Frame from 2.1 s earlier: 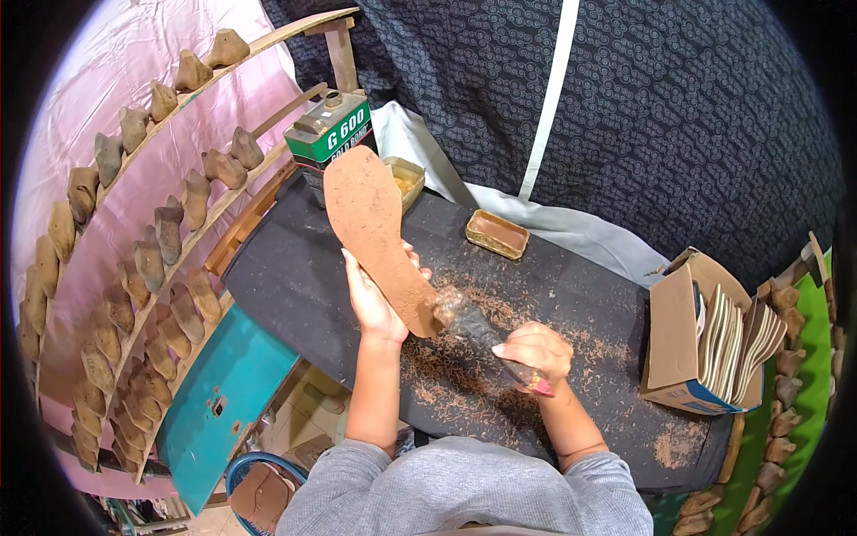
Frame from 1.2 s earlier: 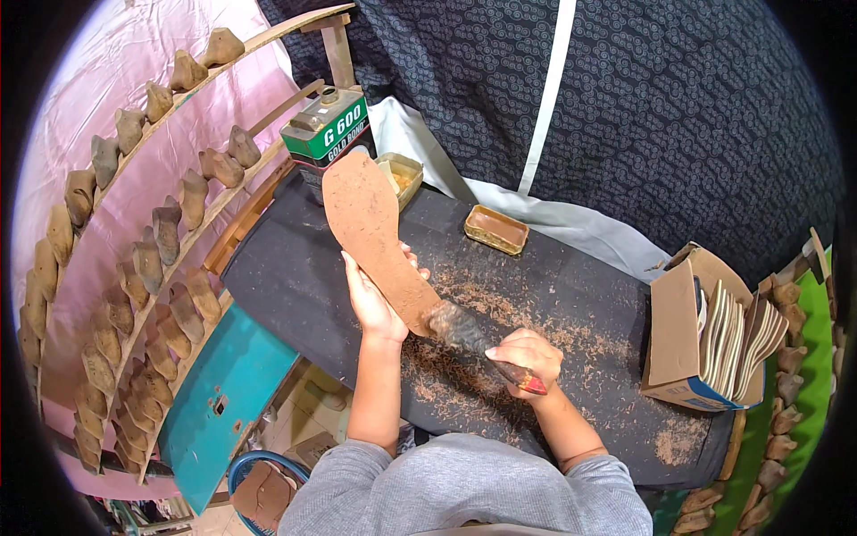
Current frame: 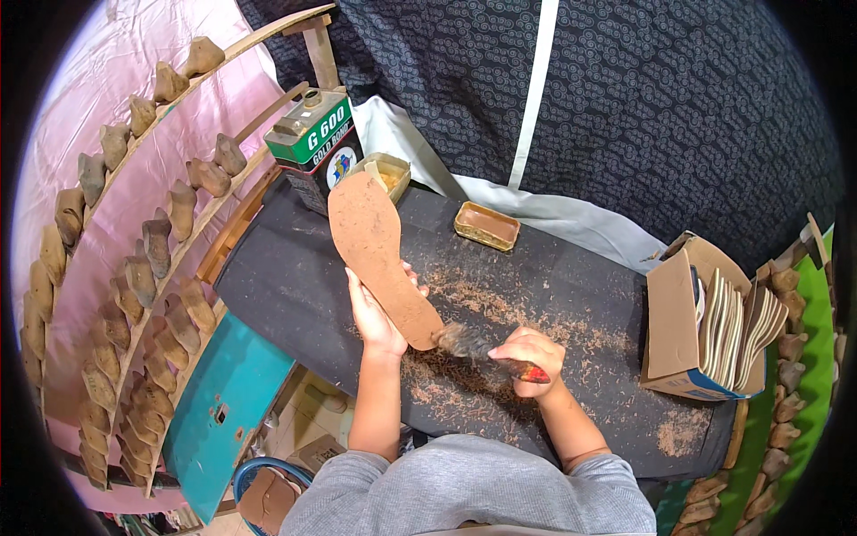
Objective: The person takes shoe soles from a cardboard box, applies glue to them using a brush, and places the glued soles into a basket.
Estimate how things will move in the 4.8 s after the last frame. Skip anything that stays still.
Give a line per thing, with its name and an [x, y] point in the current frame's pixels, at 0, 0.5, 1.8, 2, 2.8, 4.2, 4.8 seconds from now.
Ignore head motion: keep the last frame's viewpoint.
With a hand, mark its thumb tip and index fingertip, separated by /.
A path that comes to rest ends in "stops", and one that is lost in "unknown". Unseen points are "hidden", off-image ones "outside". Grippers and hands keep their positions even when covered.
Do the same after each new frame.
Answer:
brown shoe sole: [379, 261] [389, 273] [459, 319] [463, 344] [409, 487] [264, 523] [265, 520]
glue brush with red-tipped handle: [491, 354] [509, 231] [491, 238] stops
left hand: [348, 269]/[389, 254] [359, 281]/[400, 271] [445, 347]/[425, 314] [455, 382]/[430, 350] [420, 505]/[394, 489] [307, 532]/outside [303, 529]/[282, 533]
right hand: [510, 369]/[495, 347] [527, 246]/[519, 227] [476, 311]/[476, 285] [481, 334]/[480, 305] [421, 483]/[407, 450] [274, 521]/[250, 499] [272, 517]/[255, 502]

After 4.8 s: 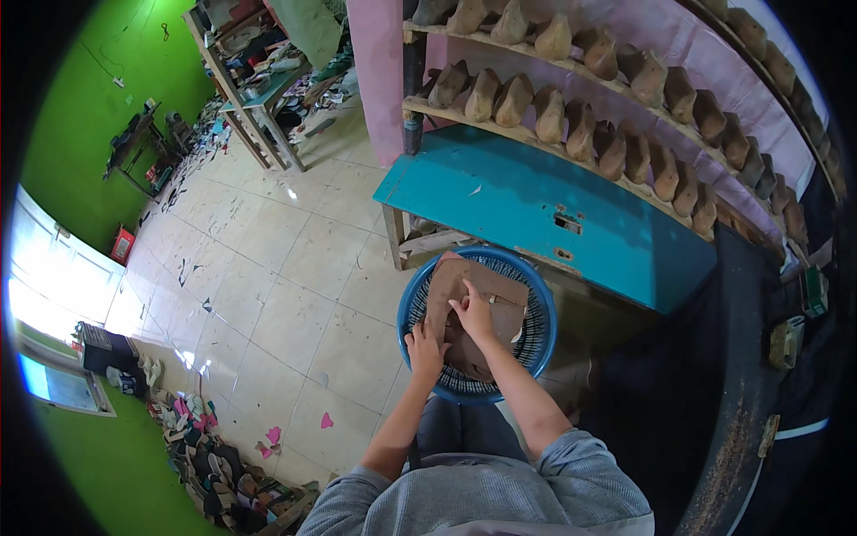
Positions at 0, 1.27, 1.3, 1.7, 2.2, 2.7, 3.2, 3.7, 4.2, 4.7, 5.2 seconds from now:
brown shoe sole with dark marks: hidden hidden hidden hidden hidden hidden hidden hidden hidden outside [755, 477]
left hand: [444, 346]/[426, 318] [631, 501]/[634, 496] [636, 510]/[639, 505] outside unknown
right hand: [451, 304]/[466, 278] outside outside outside unknown

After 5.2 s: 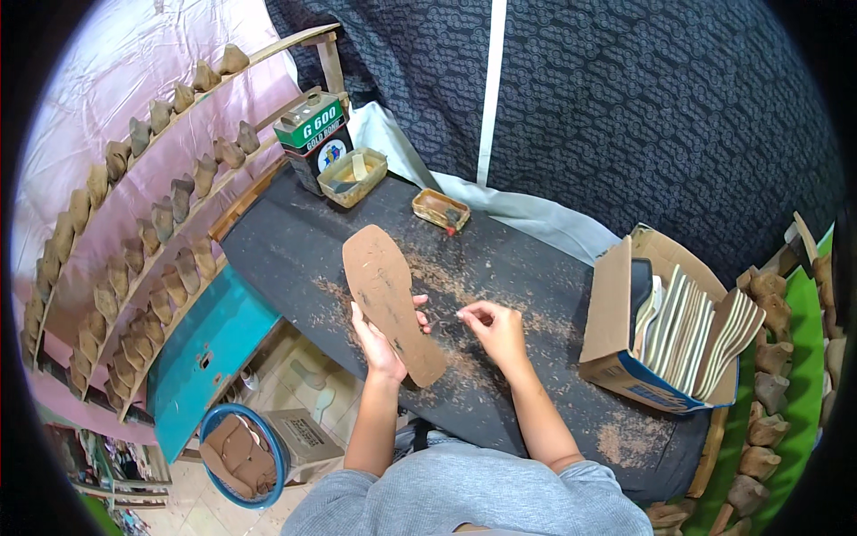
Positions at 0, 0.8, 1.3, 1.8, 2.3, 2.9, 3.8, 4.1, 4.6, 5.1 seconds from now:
glue brush with red-tipped handle: [451, 220] [459, 221] [446, 211] [365, 251] [370, 270] [366, 253] [390, 226] stops
brown shoe sole with dark marks: [390, 304] [352, 271] [346, 262] [350, 263] stops
left hand: [351, 302]/[404, 286] [322, 261]/[370, 260] [316, 257]/[364, 257] [323, 254]/[370, 256] [323, 258]/[366, 257] [330, 254]/[376, 261] [331, 257]/[377, 262] [330, 257]/[375, 262] stops
right hand: [463, 313]/[465, 309] [448, 232]/[463, 212] [445, 217]/[443, 198] [360, 269]/[353, 244] [365, 283]/[357, 260] [370, 276]/[355, 245] [388, 249]/[373, 222] stops

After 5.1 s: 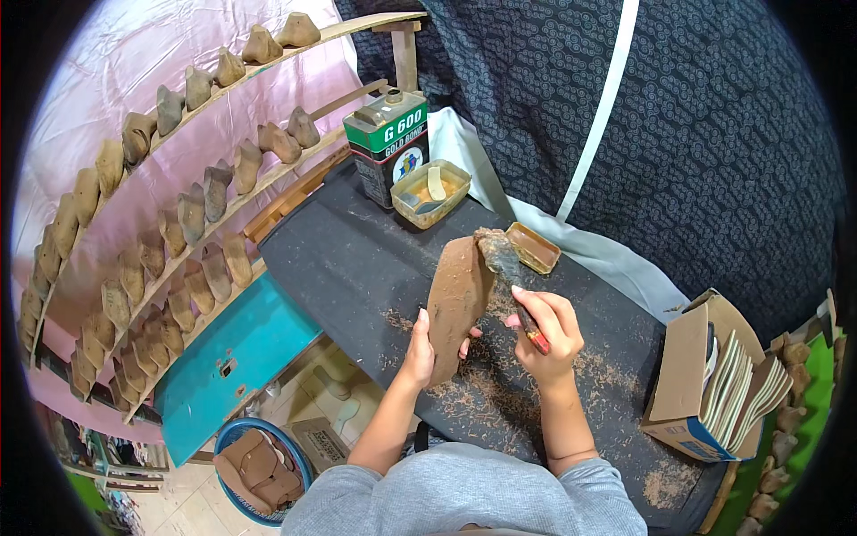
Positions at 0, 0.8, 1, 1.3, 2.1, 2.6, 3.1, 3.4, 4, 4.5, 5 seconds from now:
glue brush with red-tipped handle: [514, 288] [526, 291] [490, 310] [513, 300] [496, 328] [505, 323] [517, 304] [511, 325] [513, 300] [513, 305] [497, 310]
left hand: [419, 306]/[469, 309] [418, 310]/[469, 313] [421, 310]/[469, 311] [419, 311]/[469, 313] [403, 307]/[460, 308] stops
right hand: [518, 315]/[518, 290] [525, 319]/[529, 301] [496, 339]/[499, 324] [509, 326]/[517, 308] [493, 349]/[502, 327] [498, 347]/[506, 321] [510, 331]/[518, 308] [506, 345]/[513, 321] [506, 328]/[514, 308] [506, 331]/[515, 309] [496, 338]/[501, 316]

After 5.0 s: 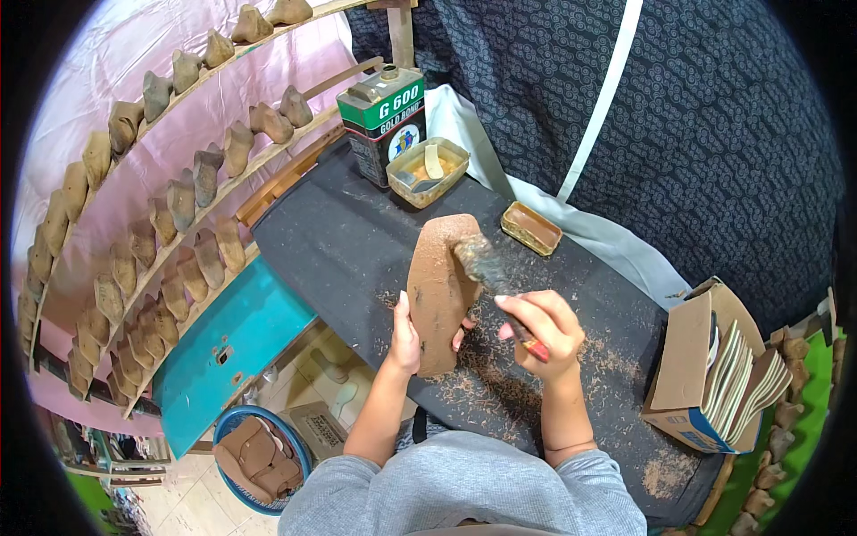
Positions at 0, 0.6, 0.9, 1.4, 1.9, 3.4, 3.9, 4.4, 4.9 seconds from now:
glue brush with red-tipped handle: [499, 295] [476, 325] [466, 300] [459, 300] [458, 304] [472, 324] [474, 332] [486, 332] [467, 348]
brown shoe sole with dark marks: [439, 293] [435, 287] [439, 285] [445, 282] [444, 284] [433, 279] [437, 283] [429, 282] [425, 274]
left hand: [396, 289]/[458, 294] [392, 280]/[448, 278] [374, 284]/[447, 273] [374, 283]/[448, 264] [372, 286]/[449, 268] [387, 270]/[454, 273] [393, 273]/[448, 270] [383, 268]/[449, 274] [380, 264]/[443, 265]
right hand: [497, 324]/[504, 301] [480, 349]/[479, 326] [471, 335]/[470, 308] [465, 337]/[464, 310] [465, 339]/[462, 309] [477, 345]/[475, 324] [479, 356]/[479, 332] [494, 351]/[495, 330] [480, 365]/[473, 344]

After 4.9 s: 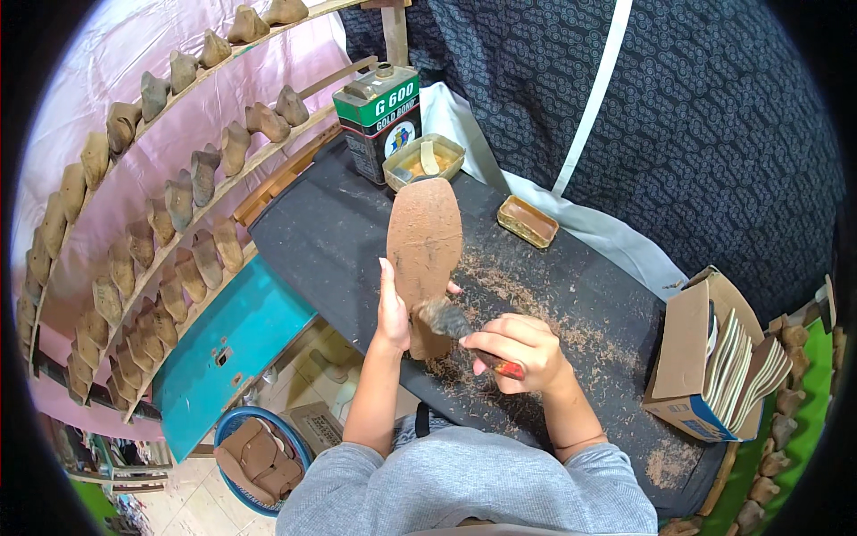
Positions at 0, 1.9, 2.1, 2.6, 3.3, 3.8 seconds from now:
glue brush with red-tipped handle: [467, 338] [446, 348] [453, 353] [452, 331] [459, 349] [467, 349]
brown shoe sole with dark marks: [423, 267] [406, 268] [407, 266] [412, 262] [412, 251] [409, 249]
left hand: [378, 257]/[441, 258] [362, 263]/[425, 259] [366, 261]/[427, 254] [373, 257]/[434, 238] [377, 248]/[428, 223] [373, 251]/[423, 227]
right hand: [481, 354]/[474, 333] [463, 375]/[449, 351] [474, 379]/[456, 355] [459, 361]/[457, 335] [470, 373]/[462, 348] [480, 374]/[469, 350]

